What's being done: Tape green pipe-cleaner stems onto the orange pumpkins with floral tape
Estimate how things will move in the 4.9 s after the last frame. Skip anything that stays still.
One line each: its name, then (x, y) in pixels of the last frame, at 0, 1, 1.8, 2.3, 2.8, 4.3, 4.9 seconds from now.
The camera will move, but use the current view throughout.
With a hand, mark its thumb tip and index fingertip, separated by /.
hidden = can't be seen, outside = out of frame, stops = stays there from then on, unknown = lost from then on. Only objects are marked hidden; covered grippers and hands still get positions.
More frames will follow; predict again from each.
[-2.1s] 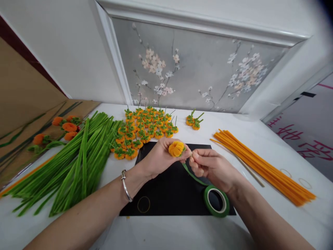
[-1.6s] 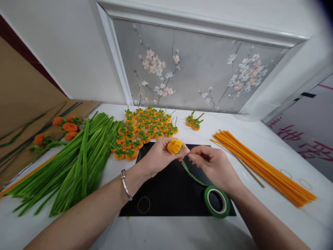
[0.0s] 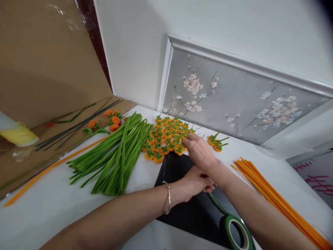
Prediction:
orange pipe-cleaner pumpkin with green stem: hidden (220, 150) (215, 150) (216, 155) (218, 154) (205, 149) (179, 150)
left hand: (221, 183)/(220, 180) (225, 159)/(224, 146) (221, 158)/(214, 145) (219, 153)/(218, 152) (218, 148)/(220, 149) (218, 181)/(215, 177) (214, 190)/(214, 190)
right hand: (187, 144)/(184, 148) (234, 147)/(229, 145) (225, 153)/(220, 150) (221, 156)/(220, 155) (229, 151)/(224, 144) (214, 146)/(210, 146) (184, 147)/(177, 149)

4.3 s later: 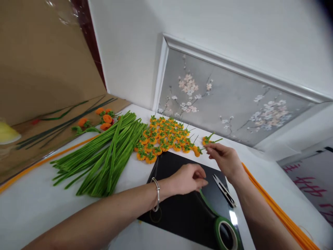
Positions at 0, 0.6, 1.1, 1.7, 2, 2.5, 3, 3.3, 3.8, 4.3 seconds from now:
orange pipe-cleaner pumpkin with green stem: (197, 151) (172, 151) (175, 147) stops
orange pipe-cleaner pumpkin with green stem: (213, 145) (213, 145) (213, 145) (213, 145) (213, 145) (212, 144) (201, 169) (201, 174) (197, 164) (204, 170)
roll of green floral tape: (227, 235) (227, 235) (227, 235) (227, 235) (227, 235) (227, 235) (227, 235) (227, 235) (229, 228) (231, 229)
left hand: (208, 183)/(207, 179) (204, 192)/(204, 193) (206, 171)/(206, 174) (210, 173)/(207, 174) (204, 167)/(203, 169) (200, 166)/(199, 167) (203, 163)/(202, 157) (206, 172)/(205, 169) (204, 170)/(205, 164) (208, 169)/(206, 167)
right hand: (205, 148)/(202, 148) (177, 149)/(169, 151) (216, 148)/(212, 134) (237, 190)/(222, 179) (226, 153)/(223, 145) (216, 139)/(216, 138) (213, 162)/(208, 162) (211, 164)/(207, 164) (207, 178)/(207, 176) (222, 181)/(224, 184)

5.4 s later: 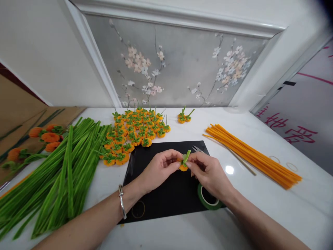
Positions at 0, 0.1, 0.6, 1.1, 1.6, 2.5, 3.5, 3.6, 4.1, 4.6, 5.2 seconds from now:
orange pipe-cleaner pumpkin with green stem: (184, 165) (183, 165) (183, 165) (178, 158) (181, 162) (183, 167) stops
left hand: (184, 164)/(186, 162) (184, 164)/(185, 161) (183, 161)/(185, 160) (182, 160)/(180, 156) (182, 162)/(183, 155) (185, 164)/(189, 162) (185, 161)/(185, 164) (186, 162)/(185, 163) (187, 160)/(185, 159) stops
right hand: (188, 163)/(186, 166) (187, 164)/(187, 167) (186, 166)/(187, 163) (194, 159)/(190, 153) (193, 159)/(193, 164) (191, 163)/(192, 170) (188, 162)/(189, 167) (188, 162)/(188, 166) (189, 162)/(187, 166) (189, 160)/(186, 165) (190, 159)/(190, 167)

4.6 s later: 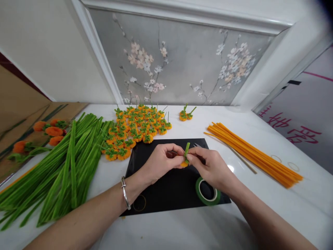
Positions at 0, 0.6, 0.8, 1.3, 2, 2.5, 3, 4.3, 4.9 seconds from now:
left hand: (188, 159)/(185, 157) (187, 155)/(187, 155) (189, 157)/(187, 157) (186, 157)/(185, 158) (184, 157)/(189, 155) (183, 156)/(187, 155) (187, 156)/(189, 158) (183, 156)/(187, 159) (181, 154)/(185, 157)

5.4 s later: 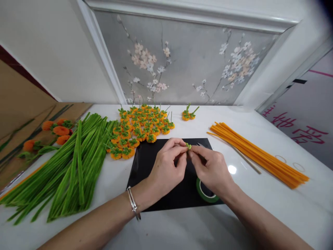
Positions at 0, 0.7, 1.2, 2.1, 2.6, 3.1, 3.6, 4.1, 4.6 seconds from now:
orange pipe-cleaner pumpkin with green stem: (188, 148) (193, 150) (192, 150) (193, 155) (190, 157) (191, 161) (186, 157) (186, 158) (193, 169)
left hand: (185, 155)/(194, 155) (186, 154)/(188, 140) (195, 157)/(196, 149) (186, 165)/(196, 158) (194, 163)/(196, 155) (191, 159)/(196, 147) (194, 163)/(194, 155) (192, 162)/(194, 161) (195, 164)/(202, 165)
right hand: (192, 153)/(185, 153) (200, 154)/(194, 154) (199, 155)/(197, 159) (200, 152)/(198, 159) (198, 158)/(196, 161) (200, 163)/(200, 168) (200, 159)/(196, 146) (198, 157)/(195, 148) (195, 159)/(198, 168)

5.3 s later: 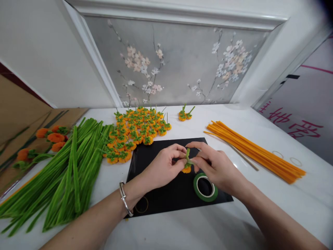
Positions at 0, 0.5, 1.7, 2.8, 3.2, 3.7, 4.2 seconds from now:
orange pipe-cleaner pumpkin with green stem: (187, 167) (188, 170) (181, 168) (184, 176) (181, 172) (180, 169) (186, 177)
left hand: (187, 161)/(193, 168) (187, 163)/(191, 171) (185, 162)/(187, 168) (191, 170)/(189, 171) (192, 166)/(184, 167) (187, 161)/(183, 168) (191, 166)/(192, 170)
right hand: (195, 158)/(187, 149) (192, 156)/(190, 157) (189, 161)/(187, 160) (190, 159)/(190, 166) (189, 163)/(186, 159) (191, 156)/(190, 158) (192, 158)/(191, 165)

